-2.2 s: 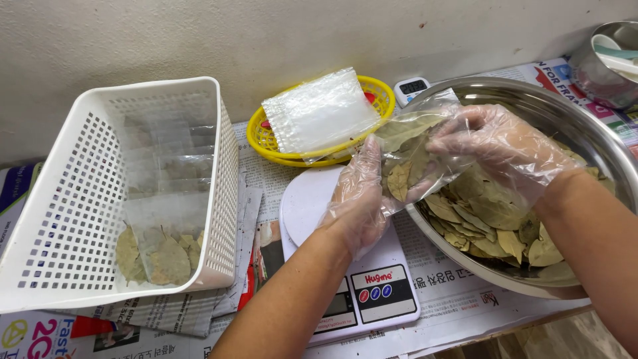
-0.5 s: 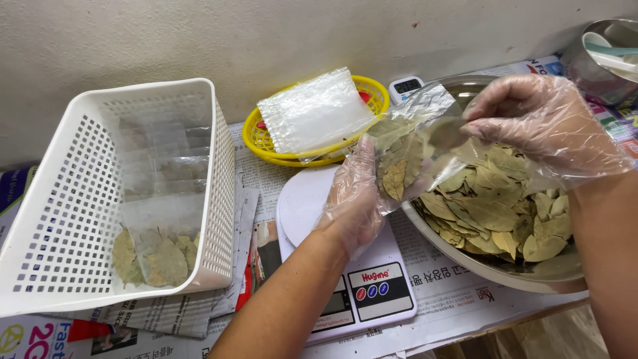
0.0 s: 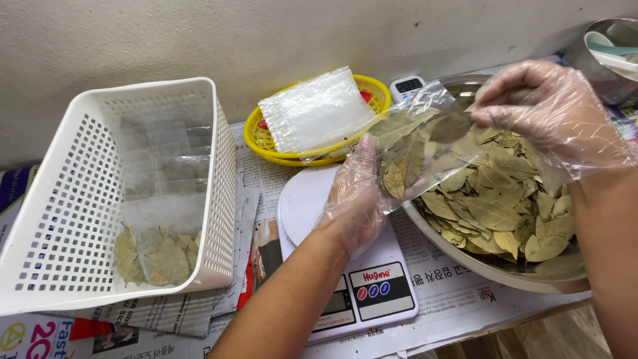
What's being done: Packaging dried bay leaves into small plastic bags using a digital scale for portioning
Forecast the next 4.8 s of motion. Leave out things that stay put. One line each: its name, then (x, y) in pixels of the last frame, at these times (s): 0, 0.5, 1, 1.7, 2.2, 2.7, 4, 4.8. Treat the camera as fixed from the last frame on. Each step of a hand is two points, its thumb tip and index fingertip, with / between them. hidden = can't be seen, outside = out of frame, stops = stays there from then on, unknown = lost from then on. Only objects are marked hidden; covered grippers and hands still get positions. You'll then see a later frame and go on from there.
small clear plastic bag: (419, 148) (412, 153) (417, 146) (406, 144) (403, 136) (396, 134) (401, 145) (402, 145)
small dried bay leaf: (449, 128) (426, 161) (418, 166) hidden hidden hidden hidden hidden
left hand: (368, 136)/(397, 131) (369, 138)/(390, 135) (365, 138)/(390, 145) (404, 160)/(396, 146) (384, 138)/(383, 138) (377, 142)/(382, 132) (400, 152)/(397, 135) (405, 159)/(401, 137)
right hand: (480, 117)/(488, 94) (451, 156)/(452, 144) (477, 102)/(473, 113) (460, 111)/(446, 147) (430, 160)/(429, 152) (431, 153)/(428, 145) (436, 136)/(436, 122) (448, 102)/(442, 108)

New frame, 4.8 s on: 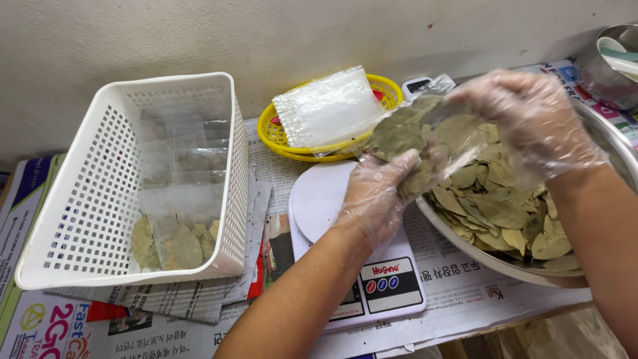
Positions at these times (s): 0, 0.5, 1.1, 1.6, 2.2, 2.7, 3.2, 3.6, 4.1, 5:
small clear plastic bag: (419, 138) (380, 141) (344, 215) (338, 216) (346, 211) (210, 65) (172, 214) (170, 222) stops
left hand: (417, 155)/(413, 135) (347, 157)/(345, 146) (289, 200)/(289, 166) (363, 252)/(294, 160) (370, 249)/(330, 167) (336, 216)/(257, 167) (345, 216)/(297, 173) (350, 213)/(307, 172) (345, 214)/(327, 161) (320, 111)/(330, 101)
right hand: (461, 100)/(456, 106) (430, 110)/(398, 80) (360, 160)/(359, 132) (355, 165)/(363, 155) (361, 175)/(360, 176) (349, 50)/(342, 46) (172, 170)/(180, 157) (161, 175)/(162, 166) (494, 152)/(479, 140) (455, 116)/(447, 110)

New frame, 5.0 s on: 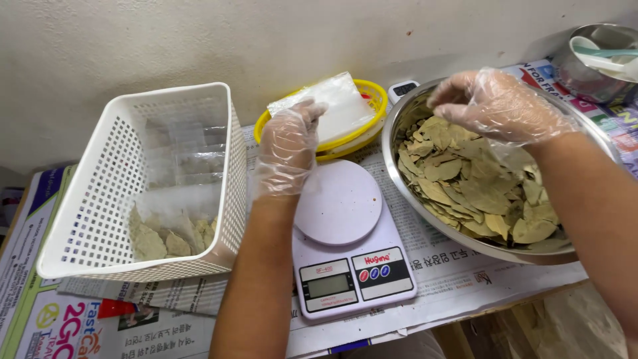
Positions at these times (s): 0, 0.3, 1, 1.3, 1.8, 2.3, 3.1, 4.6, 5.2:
small clear plastic bag: (317, 108) (323, 103) (406, 145) (423, 134) (445, 146) (453, 181) (454, 166) (451, 158) (452, 154)
bunch of dried bay leaves: hidden hidden hidden hidden hidden hidden (492, 208) (531, 81) (463, 135)
left hand: (315, 117)/(324, 107) (323, 100)/(328, 96) (417, 140)/(410, 136) (403, 136)/(404, 138) (418, 137)/(419, 155) (425, 162)/(405, 182) (421, 147)/(410, 180) (415, 141)/(412, 174) (428, 148)/(435, 158)
right hand: (439, 116)/(433, 111) (413, 115)/(411, 89) (412, 118)/(418, 140) (427, 125)/(432, 123) (468, 105)/(466, 145) (513, 205)/(499, 170) (488, 234)/(462, 183) (523, 109)/(524, 90) (475, 156)/(473, 147)

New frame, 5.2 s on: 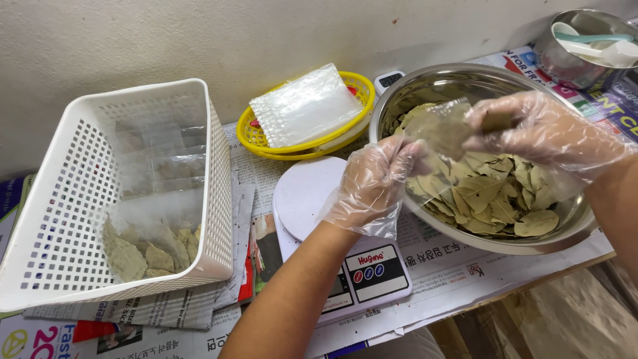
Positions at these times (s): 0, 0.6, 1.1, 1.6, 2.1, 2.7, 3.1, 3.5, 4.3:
small clear plastic bag: (444, 150) (444, 140) (448, 143) (444, 162) (434, 145) (455, 156) (466, 150) (468, 162) (469, 163)
bunch of dried bay leaves: (454, 128) (456, 113) (461, 126) (454, 154) (444, 146) (455, 149) (457, 152) stops
left hand: (420, 144)/(426, 153) (414, 136)/(423, 112) (413, 135)/(426, 113) (437, 149)/(454, 128) (413, 139)/(427, 119) (433, 150)/(446, 127) (437, 160)/(420, 159) (445, 173)/(430, 150) (436, 158)/(440, 156)
right hand: (467, 150)/(464, 141) (480, 104)/(473, 88) (491, 129)/(471, 111) (468, 137)/(440, 138) (479, 144)/(477, 142) (479, 129)/(471, 134) (472, 135)/(465, 135) (472, 134)/(471, 143) (484, 118)/(471, 120)

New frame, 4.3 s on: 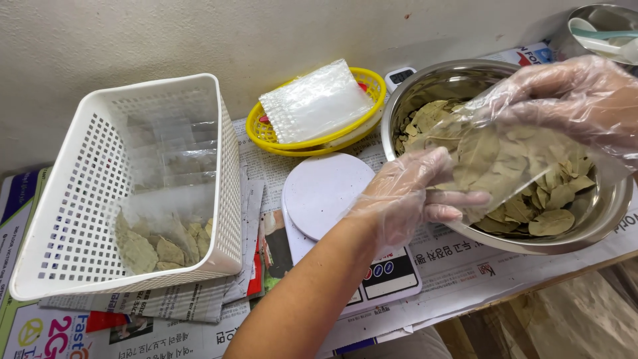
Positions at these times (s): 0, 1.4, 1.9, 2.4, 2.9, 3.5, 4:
small clear plastic bag: (483, 160) (477, 145) (461, 139) (453, 136) (419, 120) (431, 121) (432, 124)
bunch of dried bay leaves: (474, 152) (464, 145) (443, 143) (435, 139) (402, 125) (411, 124) (415, 125)
long dried bay leaf: hidden hidden hidden hidden hidden (506, 45) (473, 97)
left hand: (449, 154)/(452, 153) (456, 149)/(469, 146) (441, 142)/(454, 148) (436, 141)/(451, 135) (400, 153)/(394, 121) (414, 132)/(420, 125) (416, 130)/(425, 132)
right hand: (500, 114)/(487, 116) (481, 117)/(468, 115) (495, 135)/(492, 141) (487, 124)/(476, 120) (463, 139)/(466, 131) (518, 22)/(529, 22) (484, 74)/(469, 77)

